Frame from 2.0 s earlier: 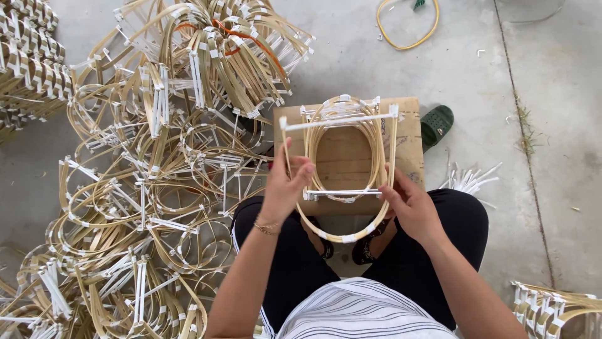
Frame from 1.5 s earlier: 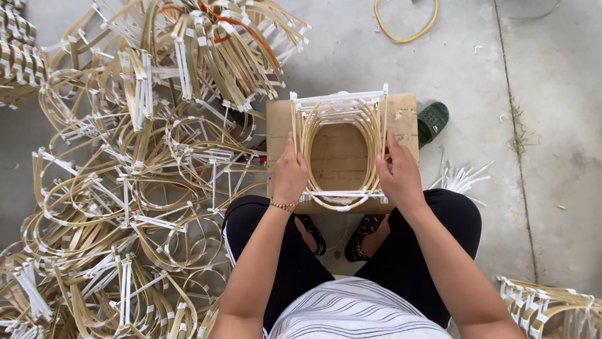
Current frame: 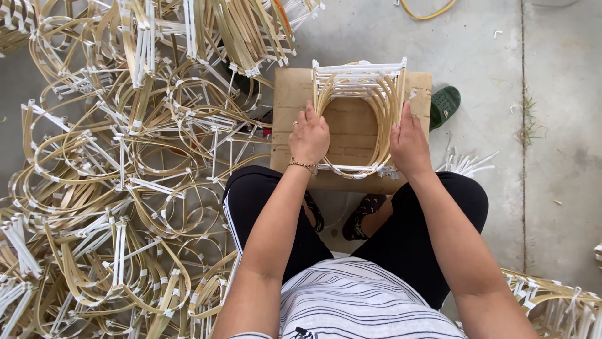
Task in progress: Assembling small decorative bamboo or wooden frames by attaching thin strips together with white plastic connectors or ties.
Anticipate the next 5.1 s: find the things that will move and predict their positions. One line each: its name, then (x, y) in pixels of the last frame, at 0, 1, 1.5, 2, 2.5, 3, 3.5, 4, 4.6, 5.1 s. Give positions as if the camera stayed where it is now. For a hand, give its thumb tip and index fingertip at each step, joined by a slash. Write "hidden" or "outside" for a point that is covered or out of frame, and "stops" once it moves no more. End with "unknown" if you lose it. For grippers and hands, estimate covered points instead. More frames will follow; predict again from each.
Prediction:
stack of bamboo frames: (357, 122) (295, 143) (295, 143) (316, 165) (318, 174) (319, 174) (327, 172) (347, 159) stops
white plastic tie strip: hidden hidden hidden (444, 122) (368, 156) (360, 174) (359, 176) (351, 169) (394, 153) (375, 155)
left hand: (322, 120)/(307, 101) (230, 164)/(217, 154) (235, 156)/(223, 147) (347, 170)/(342, 177) (358, 171)/(360, 176) (356, 178)/(357, 179) (354, 181)/(354, 181) (317, 178)/(315, 176) (347, 149)/(344, 146) (382, 157)/(374, 152)
right hand: (393, 125)/(409, 101) (419, 235)/(420, 233) (419, 236)/(414, 239) (452, 147)/(451, 149) (374, 161)/(373, 166) (366, 172)/(367, 174) (361, 177)/(360, 177) (376, 172)/(375, 171) (441, 182)/(439, 189) (379, 158)/(373, 148)

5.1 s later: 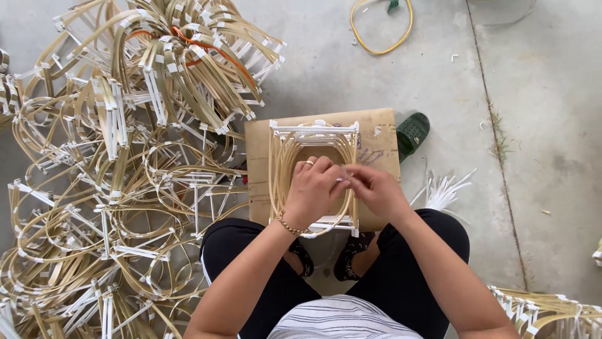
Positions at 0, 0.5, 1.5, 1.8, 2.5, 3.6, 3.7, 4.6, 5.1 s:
white plastic tie strip: (342, 179) (343, 178) (346, 180) (345, 185) (345, 192) (356, 177) (360, 181) (372, 180) (368, 186)
left hand: (346, 181)/(339, 177) (334, 186)/(341, 182) (348, 187)/(347, 175) (353, 190)/(348, 181) (347, 190)/(344, 187) (329, 166)/(334, 173) (335, 160)/(341, 165) (375, 185)/(380, 178) (366, 182)/(372, 185)
right hand: (348, 180)/(342, 171) (352, 180)/(345, 176) (352, 180)/(345, 176) (351, 182)/(343, 177) (344, 200)/(342, 194) (390, 190)/(391, 188) (392, 186)/(388, 182) (384, 170)/(375, 164) (371, 183)/(364, 183)

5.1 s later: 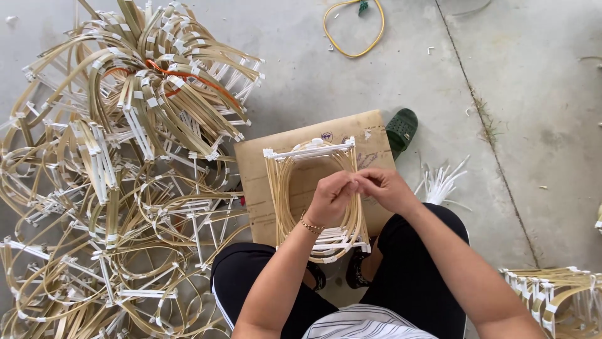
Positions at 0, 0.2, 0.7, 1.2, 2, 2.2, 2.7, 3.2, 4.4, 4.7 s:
white plastic tie strip: (357, 185) (360, 174) (379, 188) (366, 185) (375, 170) stops
white plastic tie strip: hidden hidden hidden hidden hidden hidden (465, 189) (391, 254) (263, 188) (314, 192)
left hand: (354, 182)/(361, 184) (355, 177)/(362, 169) (358, 188)/(359, 184) (350, 188)/(346, 187) (260, 182)/(255, 181) (232, 183)/(234, 188) (283, 180)/(287, 188) (293, 175)/(297, 185) (283, 189)/(282, 188) (302, 189)/(301, 187)
right hand: (359, 181)/(352, 182) (355, 194)/(349, 189) (370, 190)/(366, 186) (372, 185)/(371, 184) (405, 242)/(406, 241) (420, 244)/(417, 245) (349, 165)/(354, 164) (298, 172)/(296, 175) (338, 179)/(345, 182) (332, 191)/(336, 197)

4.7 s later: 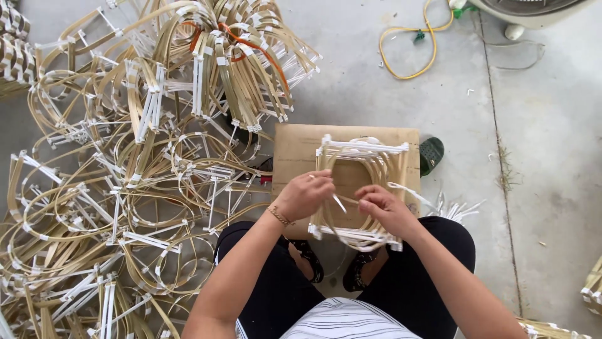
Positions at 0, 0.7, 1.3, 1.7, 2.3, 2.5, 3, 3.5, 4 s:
white plastic tie strip: (340, 201) (311, 195) (329, 188) (319, 189) (314, 196) (316, 195) (308, 190) (310, 188) (316, 195)
left hand: (329, 195)/(329, 192) (327, 201)/(315, 173) (322, 180)/(321, 182) (297, 178)/(299, 180) (288, 157)/(288, 167) (290, 162)/(292, 173) (305, 184)/(308, 180) (311, 178)/(314, 167) (314, 194)/(313, 190)
right hand: (358, 205)/(359, 212) (321, 188)/(316, 189) (326, 188)/(327, 182) (344, 197)/(343, 199) (335, 195)/(338, 204) (340, 191)/(343, 200) (315, 191)/(310, 185) (313, 196)/(311, 192) (319, 200)/(314, 196)

